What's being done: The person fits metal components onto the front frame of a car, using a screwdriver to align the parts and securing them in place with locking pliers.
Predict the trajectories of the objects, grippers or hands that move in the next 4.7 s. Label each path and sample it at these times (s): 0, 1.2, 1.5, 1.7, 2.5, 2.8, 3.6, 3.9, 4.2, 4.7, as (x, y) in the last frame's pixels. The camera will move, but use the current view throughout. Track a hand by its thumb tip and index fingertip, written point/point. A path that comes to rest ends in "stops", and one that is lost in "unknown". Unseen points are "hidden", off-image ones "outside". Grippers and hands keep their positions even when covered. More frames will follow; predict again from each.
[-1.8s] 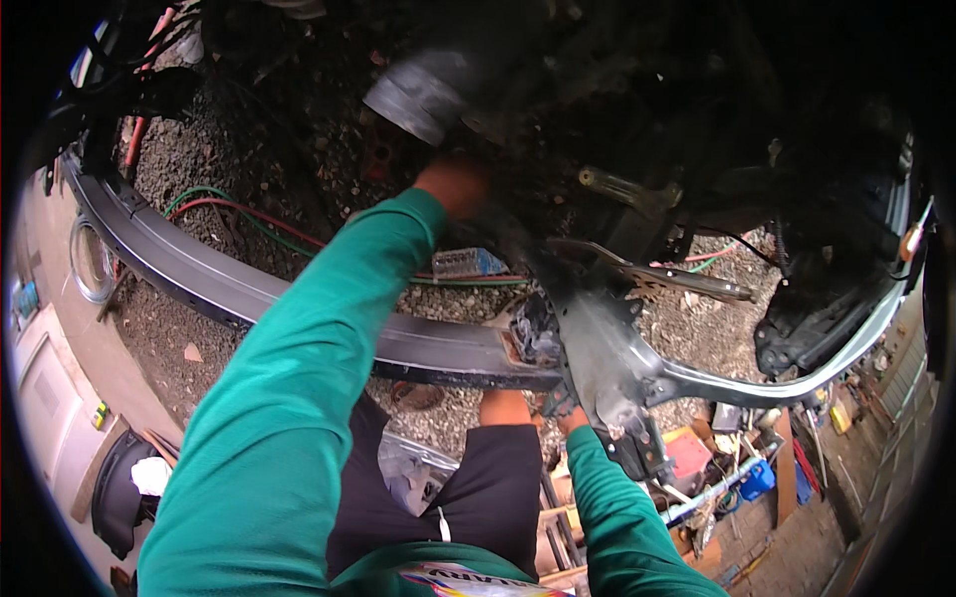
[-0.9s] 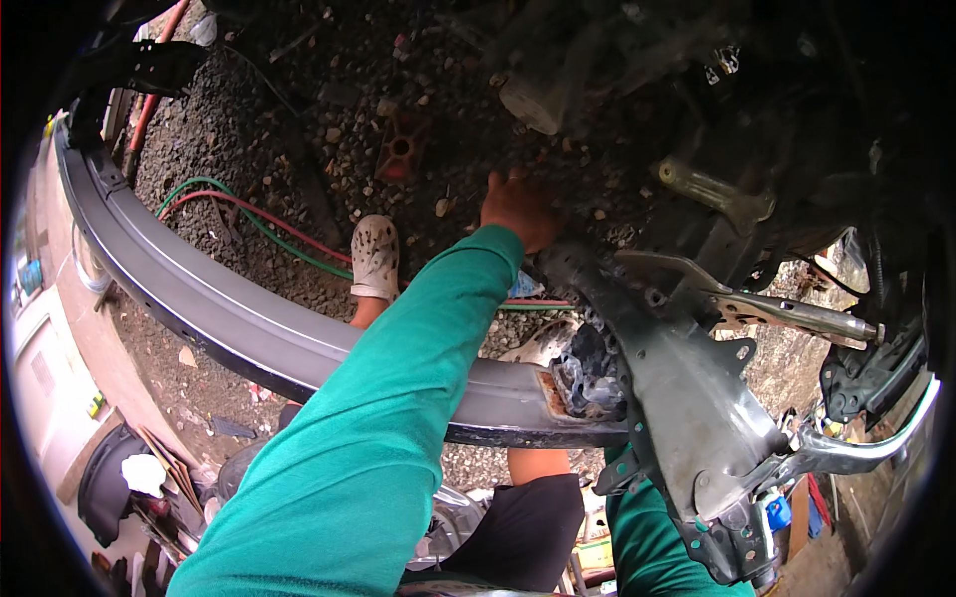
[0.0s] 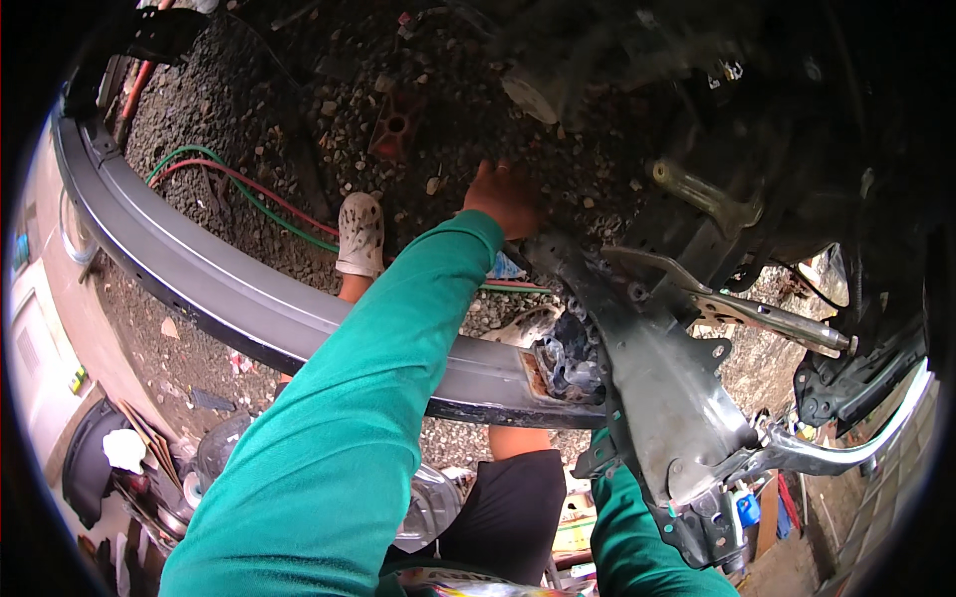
left hand: (545, 210)/(529, 190) (352, 479)/(315, 429) (351, 467)/(317, 420) (346, 453)/(319, 413) (348, 445)/(326, 416) (353, 444)/(331, 417) (318, 447)/(301, 409) (303, 448)/(288, 410) (305, 444)/(292, 409) (341, 444)/(324, 413)
right hand: (545, 398)/(552, 387) (522, 501)/(559, 455) (521, 495)/(558, 452) (517, 494)/(555, 451) (518, 492)/(554, 448) (521, 489)/(557, 445) (540, 489)/(577, 444) (544, 488)/(584, 448) (536, 487)/(574, 444) (528, 487)/(564, 445)

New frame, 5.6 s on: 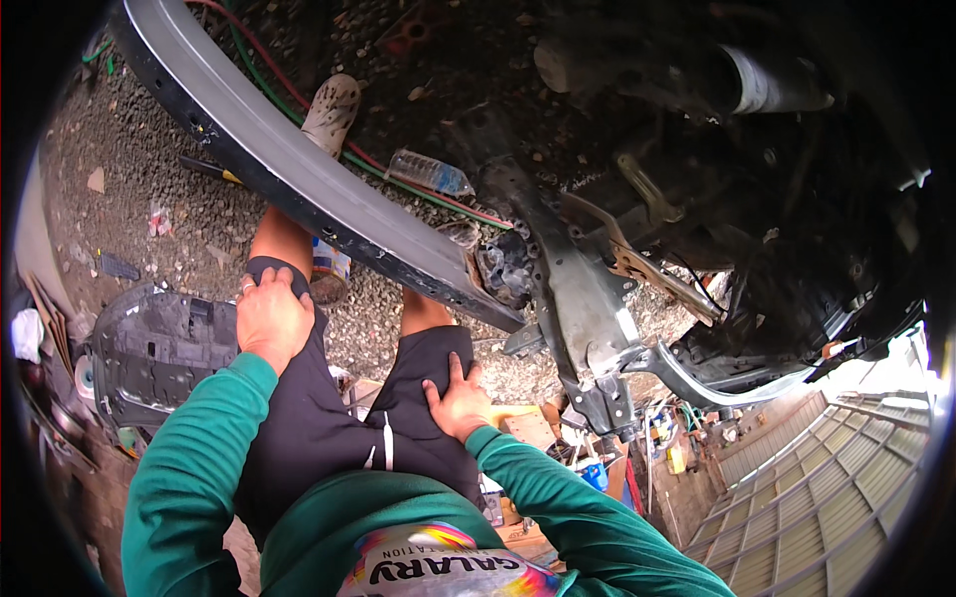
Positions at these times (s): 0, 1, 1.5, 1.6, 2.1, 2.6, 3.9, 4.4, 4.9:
left hand: (303, 301)/(285, 283) (250, 347)/(230, 308) (241, 434)/(216, 390) (210, 438)/(180, 394) (325, 519)/(303, 501) (390, 511)/(365, 497) (506, 469)/(495, 464) stops
right hand: (430, 384)/(460, 353) (485, 429)/(487, 409) (478, 433)/(485, 417) (494, 414)/(494, 400) (581, 394)/(584, 387) (630, 411)/(632, 390) (689, 388)/(689, 374) (683, 385)/(684, 372) (691, 386)/(691, 374)

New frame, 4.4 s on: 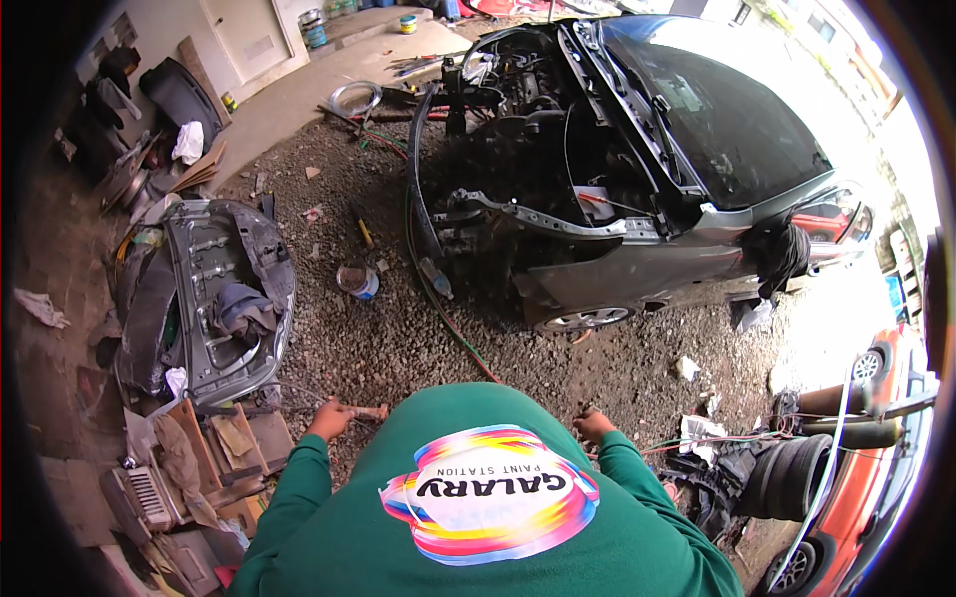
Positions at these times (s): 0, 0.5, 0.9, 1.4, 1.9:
left hand: (352, 414)/(347, 417) (355, 414)/(348, 414) (363, 414)/(356, 413) (375, 425)/(367, 428) (327, 412)/(321, 409)
right hand: (571, 423)/(576, 423) (580, 417)/(582, 417) (592, 408)/(592, 409) (568, 376)/(571, 375) (472, 315)/(474, 311)

